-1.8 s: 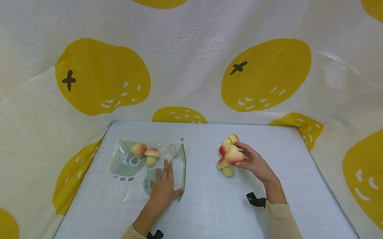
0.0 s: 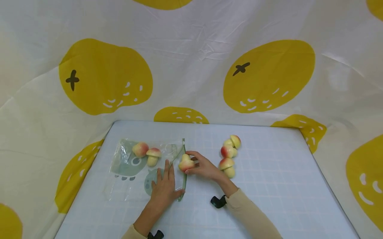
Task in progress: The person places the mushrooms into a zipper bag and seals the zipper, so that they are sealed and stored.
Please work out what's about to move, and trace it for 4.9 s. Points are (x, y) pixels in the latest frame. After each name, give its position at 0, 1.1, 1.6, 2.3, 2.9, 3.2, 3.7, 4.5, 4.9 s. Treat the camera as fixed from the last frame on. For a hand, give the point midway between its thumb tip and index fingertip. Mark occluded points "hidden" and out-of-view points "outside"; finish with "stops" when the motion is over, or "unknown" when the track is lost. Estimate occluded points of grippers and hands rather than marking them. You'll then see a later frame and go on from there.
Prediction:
red-capped yellow toy mushroom: (187, 163) (176, 159) (167, 154) (156, 151) stops
right hand: (185, 163) (180, 159) (176, 157) (167, 157) (175, 159) (182, 159) (196, 159) (224, 159) (231, 162)

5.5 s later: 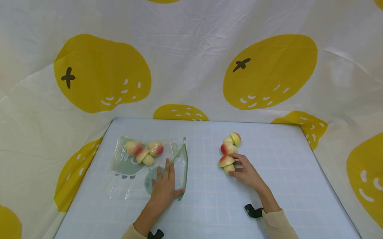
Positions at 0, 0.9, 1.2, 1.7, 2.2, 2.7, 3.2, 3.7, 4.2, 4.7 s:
red-capped yellow toy mushroom: (227, 165) (226, 164) (223, 164) (211, 164) (197, 163) (190, 162) (183, 160) (178, 158) (176, 155) (168, 151)
right hand: (229, 165) (227, 165) (225, 165) (212, 164) (198, 163) (190, 161) (182, 160) (181, 156) stops

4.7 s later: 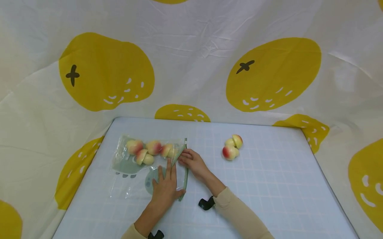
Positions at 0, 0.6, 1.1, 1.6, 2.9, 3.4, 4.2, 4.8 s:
red-capped yellow toy mushroom: (169, 151) (160, 152) (156, 151) stops
right hand: (179, 156) (174, 159) (170, 160) (179, 160) (221, 154) (231, 152) (238, 149) (235, 151)

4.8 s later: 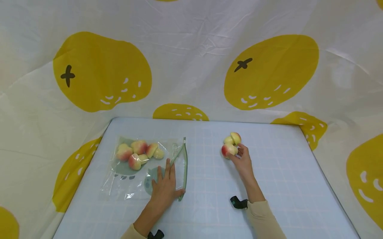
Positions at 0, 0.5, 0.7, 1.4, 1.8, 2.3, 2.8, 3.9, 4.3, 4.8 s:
red-capped yellow toy mushroom: (229, 151) (229, 150) (229, 150) (223, 152) (216, 153) (212, 154) (201, 156) (183, 160) (181, 160) (178, 159)
right hand: (234, 150) (234, 149) (234, 149) (228, 151) (220, 152) (215, 153) (204, 155) (182, 160) stops

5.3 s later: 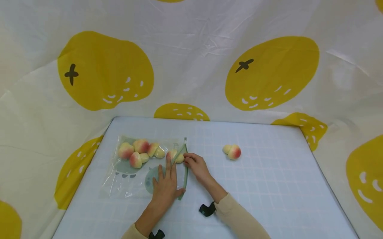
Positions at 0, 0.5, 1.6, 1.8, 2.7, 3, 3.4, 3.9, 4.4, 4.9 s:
red-capped yellow toy mushroom: (176, 157) (169, 154) (157, 155) stops
right hand: (183, 157) (182, 156) (172, 156) (175, 156) (196, 157) (203, 154) (213, 151) (232, 145) (241, 144) (237, 148)

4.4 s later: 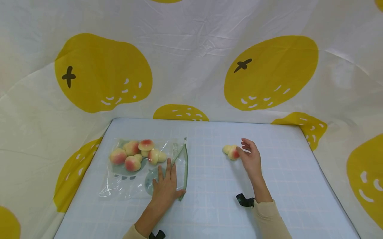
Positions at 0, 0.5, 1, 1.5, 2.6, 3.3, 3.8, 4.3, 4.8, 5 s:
red-capped yellow toy mushroom: (232, 152) (232, 151) (233, 151) (231, 151) (200, 153) (188, 157) (182, 158) (180, 158) (173, 155) (170, 152)
right hand: (240, 144) (237, 148) (236, 149) (234, 149) (203, 152) (188, 155) (181, 156) stops

